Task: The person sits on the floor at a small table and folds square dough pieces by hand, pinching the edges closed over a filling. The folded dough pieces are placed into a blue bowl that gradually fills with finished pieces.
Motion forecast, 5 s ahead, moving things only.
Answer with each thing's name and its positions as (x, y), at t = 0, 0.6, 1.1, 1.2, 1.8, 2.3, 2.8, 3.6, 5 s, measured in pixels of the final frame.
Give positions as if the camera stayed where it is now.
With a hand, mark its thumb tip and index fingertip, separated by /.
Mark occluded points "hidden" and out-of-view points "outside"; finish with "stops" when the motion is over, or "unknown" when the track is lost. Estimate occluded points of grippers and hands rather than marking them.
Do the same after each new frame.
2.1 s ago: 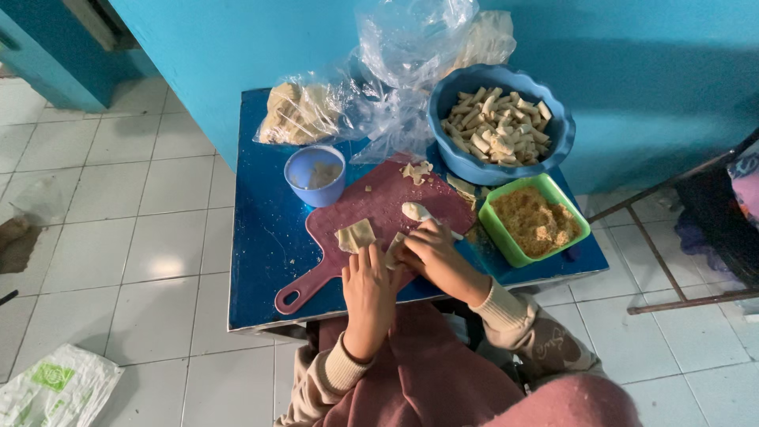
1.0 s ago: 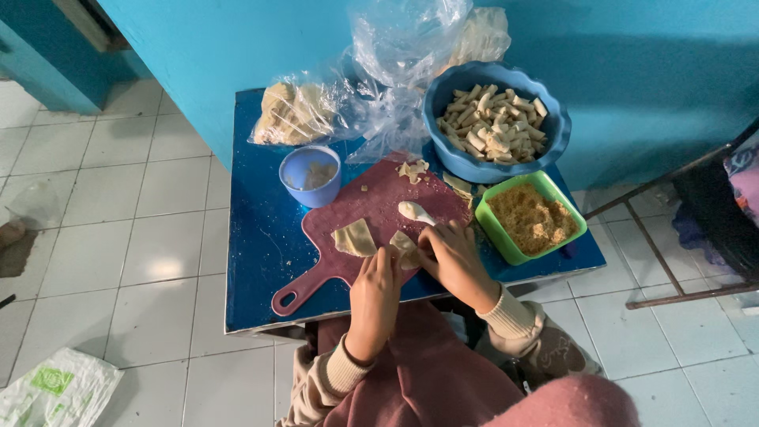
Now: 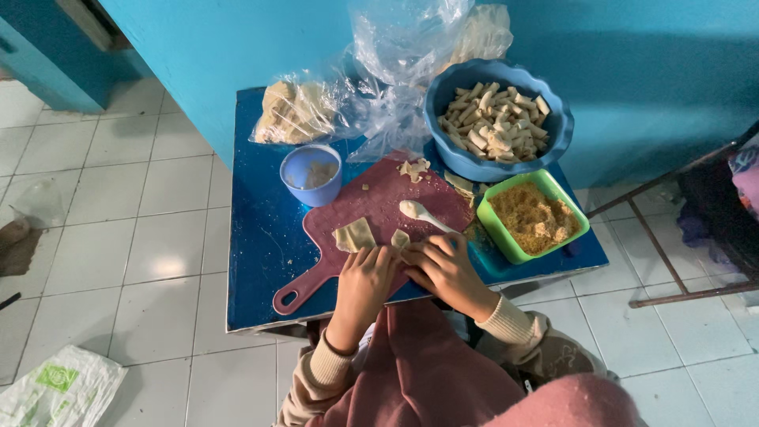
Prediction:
square dough piece: (400, 242) (400, 238) (399, 242) (399, 241) (396, 238) (394, 237) (413, 229) (451, 212) (451, 212)
square dough piece: (353, 236) (353, 236) (353, 236) (353, 236) (353, 236) (358, 233) (373, 242) (372, 239) (392, 238)
left hand: (396, 260)/(392, 255) (397, 247)/(391, 238) (397, 257)/(396, 242) (397, 253)/(393, 246) (392, 259)/(392, 234) (343, 238)/(340, 219) (360, 231)/(360, 224) (379, 250)/(367, 234) (388, 259)/(378, 247)
right hand: (408, 271)/(404, 253) (410, 253)/(411, 240) (408, 258)/(404, 246) (411, 254)/(405, 242) (415, 264)/(404, 238) (406, 241)/(400, 230) (429, 221)/(435, 212) (391, 250)/(390, 239) (404, 254)/(404, 250)

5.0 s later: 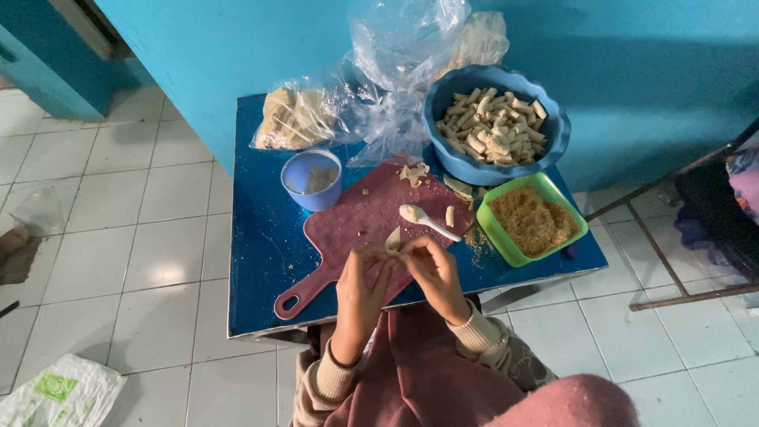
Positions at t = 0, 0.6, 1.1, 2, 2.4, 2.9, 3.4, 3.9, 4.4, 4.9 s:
white plastic spoon: (425, 219) (425, 219) (425, 219) (425, 219) (425, 219) (425, 219) (425, 219) (425, 219) (414, 214) (407, 221)
square dough piece: (393, 242) (400, 252) (388, 240) (390, 269) (388, 270) (389, 263) (400, 272) (397, 271) (397, 252) (397, 249)
right hand: (405, 258)/(404, 254) (400, 272)/(403, 268) (402, 269)/(406, 258) (448, 197)/(448, 181) (398, 277)/(396, 255) (403, 256)/(403, 253) (406, 256)/(404, 253) (401, 260)/(396, 256) (419, 229)/(415, 213) (426, 233)/(413, 218)

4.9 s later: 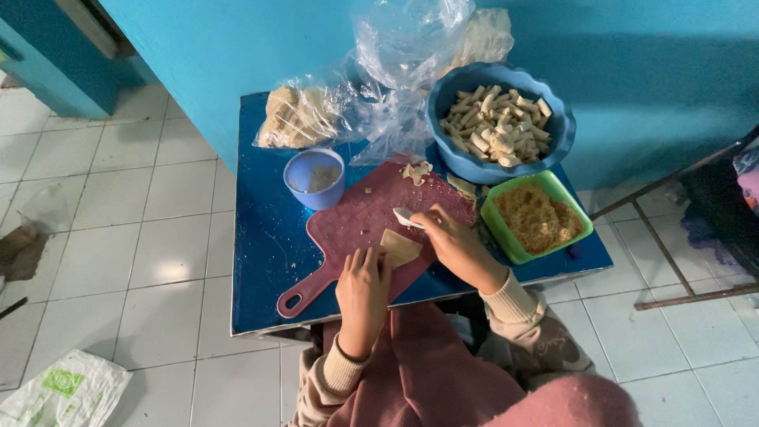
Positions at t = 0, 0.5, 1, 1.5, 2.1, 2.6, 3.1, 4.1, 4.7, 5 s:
white plastic spoon: (410, 219) (399, 235) (400, 230) (416, 205) (426, 214) stops
left hand: (386, 257)/(380, 257) (379, 258)/(376, 252) (380, 256)/(377, 253) (379, 255)/(376, 253) (377, 257)/(374, 253) (376, 260)/(374, 253) (378, 261)/(369, 252) (382, 253)/(372, 238) (393, 255)/(390, 252) (392, 256)/(386, 250)
right hand: (429, 232)/(416, 217) (400, 247)/(406, 233) (418, 245)/(398, 233) (430, 221)/(427, 214) (500, 206)/(504, 202) (500, 213)/(503, 214) (452, 213)/(457, 219) (407, 245)/(407, 236) (410, 245)/(415, 237) (405, 246)/(406, 238)

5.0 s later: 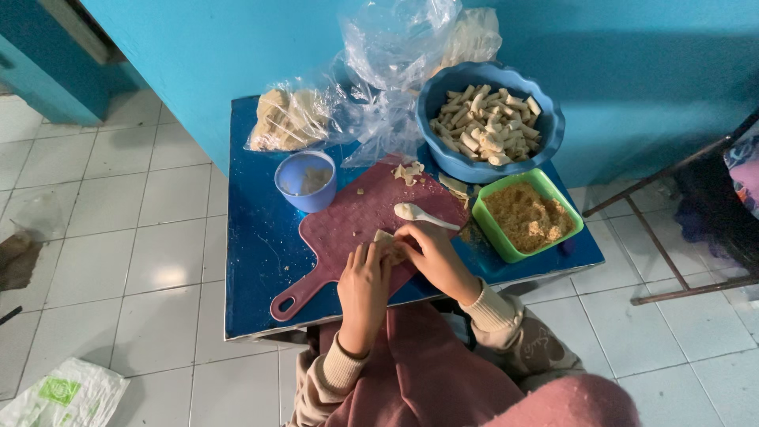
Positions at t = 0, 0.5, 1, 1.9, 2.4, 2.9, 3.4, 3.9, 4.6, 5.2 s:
left hand: (386, 257)/(380, 251) (389, 255)/(377, 248) (382, 261)/(377, 258) (381, 251)/(379, 246) (377, 252)/(381, 244) (378, 252)/(375, 237) (371, 244)/(366, 222) (368, 248)/(364, 228) (321, 172)/(327, 163) (311, 125)/(293, 65)
right hand: (398, 246)/(399, 239) (397, 254)/(396, 245) (398, 269)/(392, 254) (395, 255)/(391, 243) (398, 246)/(389, 237) (396, 252)/(388, 237) (389, 240)/(375, 220) (396, 244)/(392, 238) (358, 102)/(342, 96) (305, 113)/(292, 81)

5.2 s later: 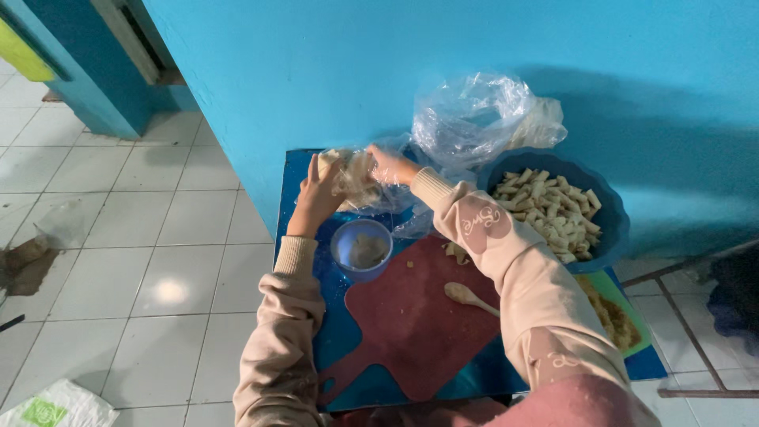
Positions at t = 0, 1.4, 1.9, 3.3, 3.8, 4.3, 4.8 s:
stack of dough sheets: hidden hidden (435, 205) (383, 301) (373, 316) (362, 314) (370, 320)
small dough scrap: hidden hidden hidden (423, 314) (423, 314) (418, 313) (446, 303)
left hand: (363, 185)/(354, 128) (377, 198)/(359, 145) (359, 186)/(361, 188) (371, 306)/(366, 286) (354, 314)/(340, 283) (346, 296)/(340, 283) (385, 332)/(389, 307)
right hand: (356, 171)/(347, 138) (359, 165)/(357, 138) (452, 208)/(448, 173) (415, 267)/(418, 272) (406, 279)/(398, 269) (417, 312)/(404, 295) (450, 307)/(449, 296)

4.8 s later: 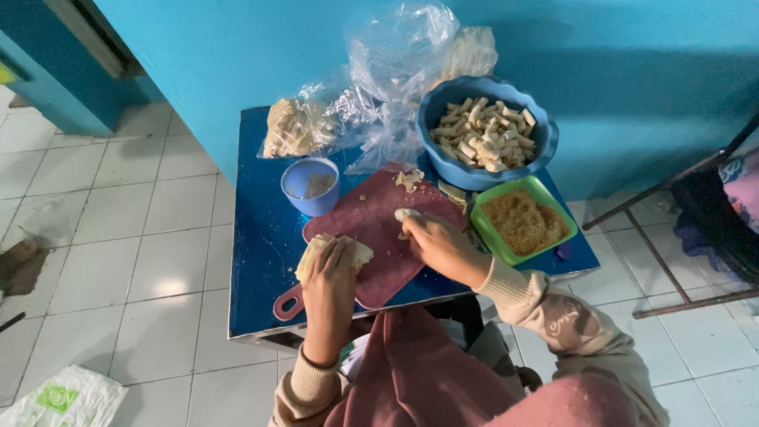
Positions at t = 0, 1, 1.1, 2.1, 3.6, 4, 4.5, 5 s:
stack of dough sheets: (333, 255) (330, 258) (332, 258) (329, 270) (339, 268) (329, 264) stops
small dough scrap: (405, 236) (455, 211) stops
left hand: (349, 265)/(350, 241) (351, 283)/(340, 258) (348, 280)/(341, 258) (297, 271)/(299, 250) (344, 249)/(352, 242) (348, 273)/(345, 254) (348, 281)/(347, 267) (346, 272)/(341, 267)
right hand: (413, 241)/(410, 231) (367, 276)/(353, 261) (363, 271)/(354, 258) (355, 271)/(359, 258) (355, 273)/(351, 244) (372, 265)/(364, 248) (370, 268)/(362, 255) (371, 270)/(361, 263)

